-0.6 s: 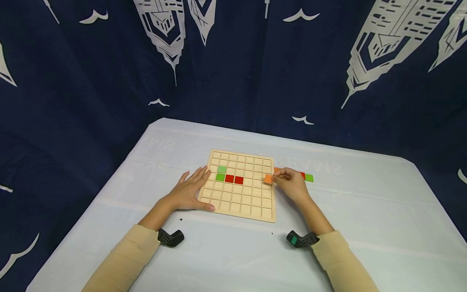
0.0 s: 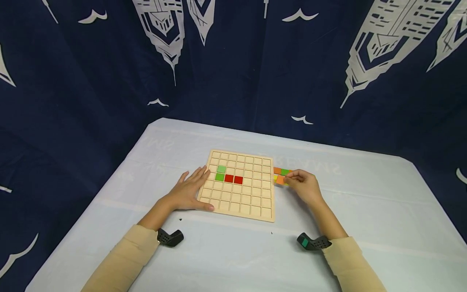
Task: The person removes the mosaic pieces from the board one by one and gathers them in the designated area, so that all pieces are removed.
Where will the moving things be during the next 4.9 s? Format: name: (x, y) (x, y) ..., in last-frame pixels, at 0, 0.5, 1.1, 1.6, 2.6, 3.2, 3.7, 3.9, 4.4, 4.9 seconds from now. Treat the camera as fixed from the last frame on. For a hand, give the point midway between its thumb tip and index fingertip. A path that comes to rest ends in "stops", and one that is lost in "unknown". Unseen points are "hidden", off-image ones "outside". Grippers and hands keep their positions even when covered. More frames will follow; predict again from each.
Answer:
orange square tile: (280, 180) (291, 182) (303, 185) (303, 185) hidden hidden (301, 185) stops
right hand: (290, 179) (301, 181) (313, 183) (313, 182) (303, 177) (283, 172) (270, 170) (265, 169) (247, 168) (235, 167)

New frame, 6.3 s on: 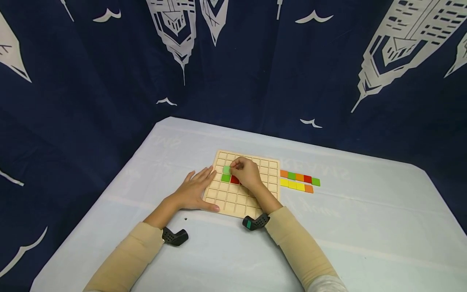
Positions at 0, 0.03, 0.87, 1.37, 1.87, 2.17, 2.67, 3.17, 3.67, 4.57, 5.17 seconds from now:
light green square tile: (227, 170) (227, 170) (247, 172) (261, 177) (272, 180) (277, 182) (283, 183) (294, 185) (306, 190) (320, 191) (319, 190)
right hand: (235, 168) (235, 168) (257, 170) (270, 174) (282, 179) (287, 180) (294, 182) (304, 184) (317, 187) (329, 188) (322, 183)

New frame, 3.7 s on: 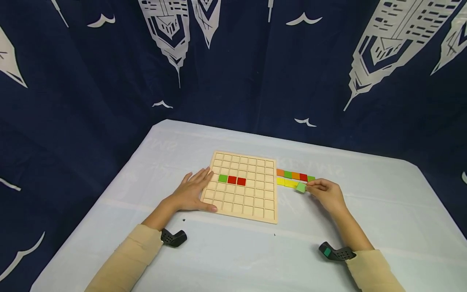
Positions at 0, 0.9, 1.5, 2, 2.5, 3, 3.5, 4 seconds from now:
light green square tile: (301, 187) (314, 188) stops
right hand: (312, 185) (324, 185) (317, 181) (287, 177) (265, 176) (255, 177) (251, 180) (249, 182)

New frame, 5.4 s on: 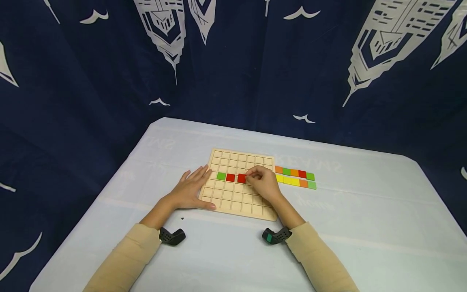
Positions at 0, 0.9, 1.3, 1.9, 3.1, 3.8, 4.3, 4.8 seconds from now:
red square tile: (242, 178) (258, 182) (264, 183) (276, 185) (280, 188) stops
right hand: (251, 177) (268, 180) (274, 182) (286, 184) (290, 187) (276, 181) (260, 179) (246, 177)

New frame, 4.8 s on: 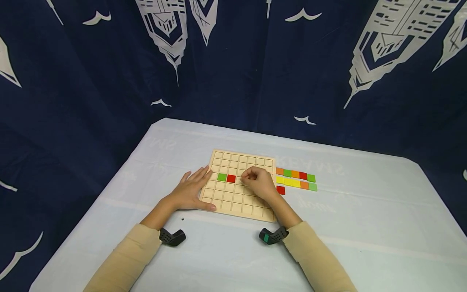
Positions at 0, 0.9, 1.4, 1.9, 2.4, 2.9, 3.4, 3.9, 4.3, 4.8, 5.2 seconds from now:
red square tile: (231, 178) (230, 178) (231, 178) (230, 178) (233, 178) (243, 180) (253, 183) (260, 186) (268, 187) (276, 188) (282, 190)
right hand: (247, 178) (240, 178) (239, 179) (239, 177) (242, 176) (253, 178) (263, 181) (271, 184) (277, 185) (286, 186) (293, 188)

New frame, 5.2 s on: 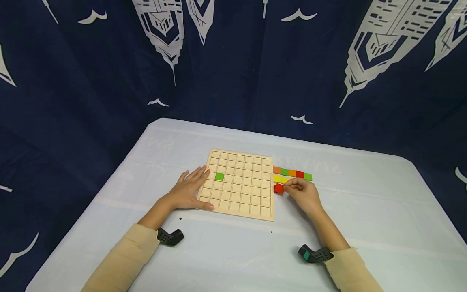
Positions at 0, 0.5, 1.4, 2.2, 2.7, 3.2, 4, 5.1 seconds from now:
right hand: (290, 187) (298, 189) (296, 186) (288, 183) (271, 181) (261, 180) (242, 177) (228, 176)

